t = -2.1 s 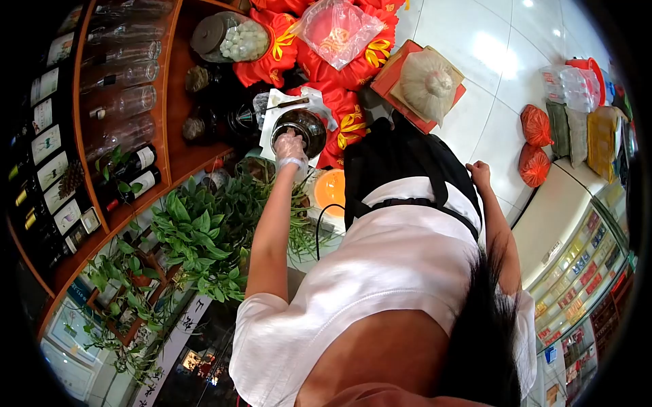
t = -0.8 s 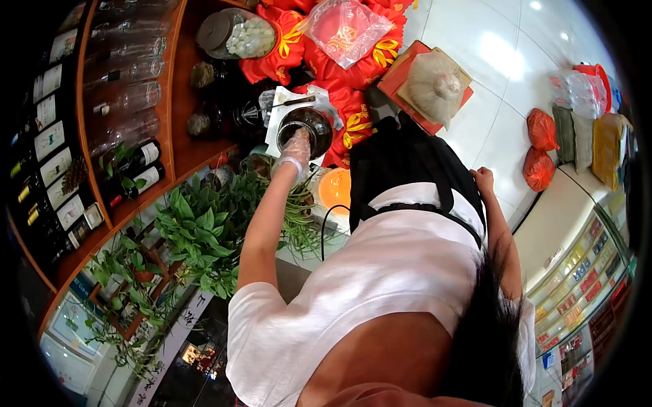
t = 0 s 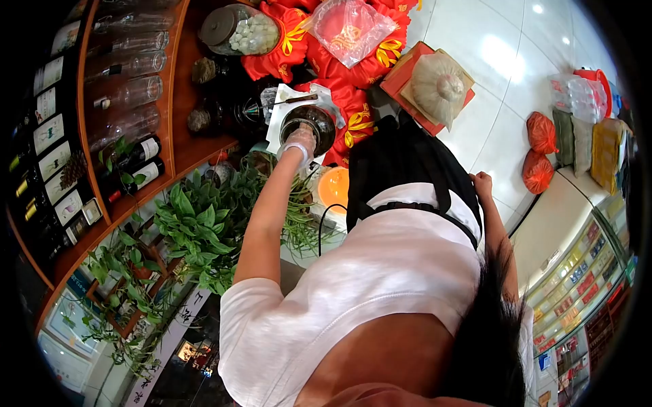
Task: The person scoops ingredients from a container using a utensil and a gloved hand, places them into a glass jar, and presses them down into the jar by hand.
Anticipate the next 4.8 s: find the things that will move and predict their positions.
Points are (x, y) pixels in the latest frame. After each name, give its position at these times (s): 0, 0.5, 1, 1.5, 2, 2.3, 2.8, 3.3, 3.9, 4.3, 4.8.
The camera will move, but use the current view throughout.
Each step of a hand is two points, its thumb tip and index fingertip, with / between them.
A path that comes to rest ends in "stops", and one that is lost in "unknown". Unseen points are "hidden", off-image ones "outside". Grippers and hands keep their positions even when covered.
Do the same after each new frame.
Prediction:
left hand: (307, 153)/(308, 142) (311, 141)/(306, 136) (305, 144)/(310, 133) (306, 150)/(308, 143) (305, 142)/(306, 141) (295, 138)/(301, 137) (308, 147)/(306, 143) (309, 139)/(307, 137) (311, 152)/(310, 150) (312, 145)/(311, 138) (265, 144)/(272, 138)
right hand: (470, 175)/(474, 181) (470, 178)/(474, 184) (466, 174)/(471, 179) (467, 176)/(471, 182) (467, 174)/(471, 180) (464, 170)/(470, 176) (469, 174)/(474, 180) (468, 172)/(473, 178) (461, 164)/(468, 169) (447, 157)/(454, 161) (398, 137)/(406, 141)

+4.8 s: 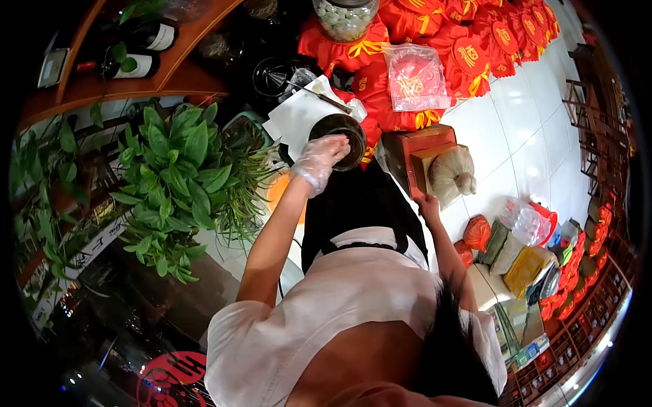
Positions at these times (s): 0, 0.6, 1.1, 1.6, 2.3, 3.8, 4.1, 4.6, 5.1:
long-handled metal ladle: (308, 91) (306, 91) (303, 83) hidden hidden (287, 76) (291, 75) (298, 74) hidden
left hand: (338, 141)/(345, 139) (322, 138)/(324, 148) (318, 133)/(321, 142) (305, 134)/(308, 138) (303, 128)/(306, 137) (296, 127)/(298, 136) (299, 129)/(300, 136) (301, 131)/(300, 137) (301, 135)/(301, 141)
right hand: (415, 197)/(420, 204) (338, 103)/(341, 102) (329, 91)/(330, 85) (283, 69)/(280, 67) (280, 82)/(278, 82) (299, 67)/(301, 71) (318, 69)/(317, 72) (321, 71)/(319, 70) (280, 67)/(275, 65)

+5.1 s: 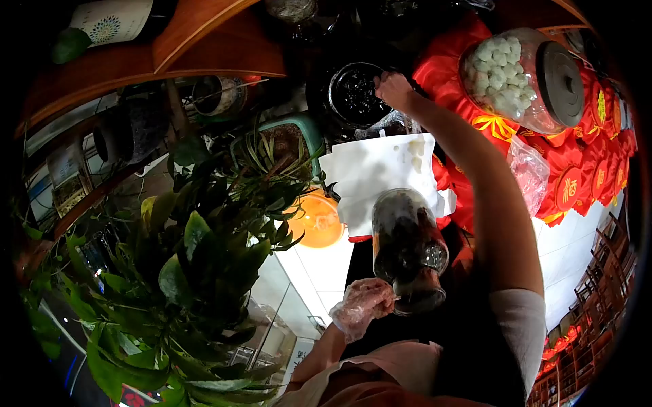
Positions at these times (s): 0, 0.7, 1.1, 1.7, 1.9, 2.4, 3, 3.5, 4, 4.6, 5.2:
long-handled metal ladle: hidden hidden (400, 114) (417, 129) (417, 119) hidden hidden hidden hidden hidden hidden
left hand: (388, 290)/(384, 297) (385, 283)/(382, 288) (391, 290)/(389, 296) (405, 296)/(402, 302) (403, 297)/(399, 304) (370, 289)/(369, 300) (375, 288)/(375, 295) (373, 286)/(371, 294) (369, 281)/(371, 290) (369, 281)/(369, 287) (368, 278)/(369, 283)
right hand: (385, 93)/(378, 84) (375, 106)/(376, 110) (432, 130)/(428, 135) (462, 166)/(454, 159) (441, 147)/(440, 141) (362, 88)/(365, 81) (372, 104)/(372, 101) (390, 95)/(382, 88) (372, 103)/(370, 103) (378, 90)/(384, 89) (364, 98)/(364, 93)

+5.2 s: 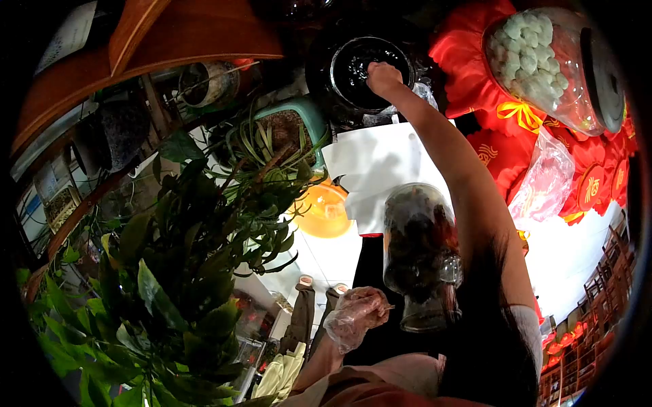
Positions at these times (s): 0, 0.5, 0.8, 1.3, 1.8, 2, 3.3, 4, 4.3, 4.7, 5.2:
long-handled metal ladle: hidden (404, 83) (412, 77) hidden hidden hidden (471, 177) (481, 178) (470, 168) (442, 141) (420, 159)
left hand: (375, 298)/(376, 304) (366, 305)/(367, 310) (360, 303)/(362, 312) (371, 298)/(372, 306) (379, 304)/(378, 313) (382, 317)/(381, 322) (386, 326)/(383, 316) (358, 79)/(354, 66) (352, 74)/(351, 73) (427, 167)/(427, 159) (421, 371)/(419, 364)
right hand: (372, 78)/(372, 73) (433, 88)/(436, 98) (441, 96)/(436, 96) (385, 79)/(379, 77) (379, 87)/(381, 89) (410, 89)/(411, 96) (512, 238)/(504, 218) (532, 258)/(524, 237) (525, 236)/(516, 215) (477, 178)/(469, 163) (449, 151)/(450, 164)

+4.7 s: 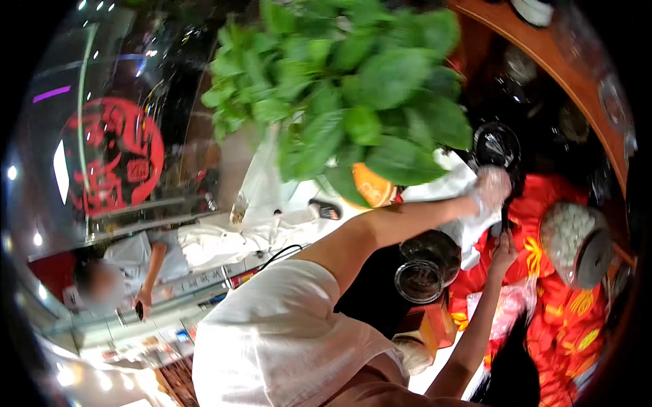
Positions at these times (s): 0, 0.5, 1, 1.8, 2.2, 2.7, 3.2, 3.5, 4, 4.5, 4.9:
long-handled metal ladle: (505, 203) (495, 198) (495, 198) (493, 189) (494, 190) stops
left hand: (501, 197)/(502, 196) (397, 308)/(398, 303) (393, 291)/(401, 286) (427, 298)/(426, 292) (426, 302)/(426, 291) (421, 290)/(426, 281) (422, 289)/(420, 281) (424, 296)/(426, 287) (422, 296)/(422, 285) (424, 292)/(423, 284) (422, 282)/(418, 276)
right hand: (504, 235)/(504, 228) (506, 209)/(500, 215) (501, 206)/(498, 214) (491, 219)/(489, 219) (486, 225)/(486, 221) (487, 230)/(486, 228) (487, 229)/(486, 227) (487, 229)/(487, 226) (486, 232)/(486, 228) (488, 229)/(488, 225) (488, 237)/(491, 236)

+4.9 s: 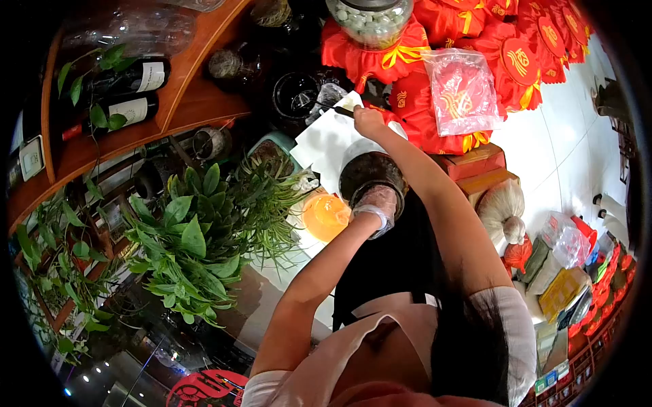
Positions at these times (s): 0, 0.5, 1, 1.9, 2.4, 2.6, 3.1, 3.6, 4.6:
long-handled metal ladle: (326, 105) (333, 107) (340, 108) (345, 117) stops
left hand: (386, 197)/(383, 198) (384, 209)/(387, 201) (385, 202)/(384, 200) (386, 208)/(383, 207) (389, 200)/(388, 191) (378, 209)/(378, 202) (378, 217)/(371, 211) (384, 212)/(377, 210) (402, 187)/(398, 164)
right hand: (357, 119)/(358, 114) (367, 124)/(366, 120) (384, 127)/(380, 116) (413, 158)/(413, 154) (433, 211)/(435, 206) (438, 218)/(440, 214) (449, 217)/(448, 216) (443, 224)/(442, 224) (447, 223)/(446, 223)

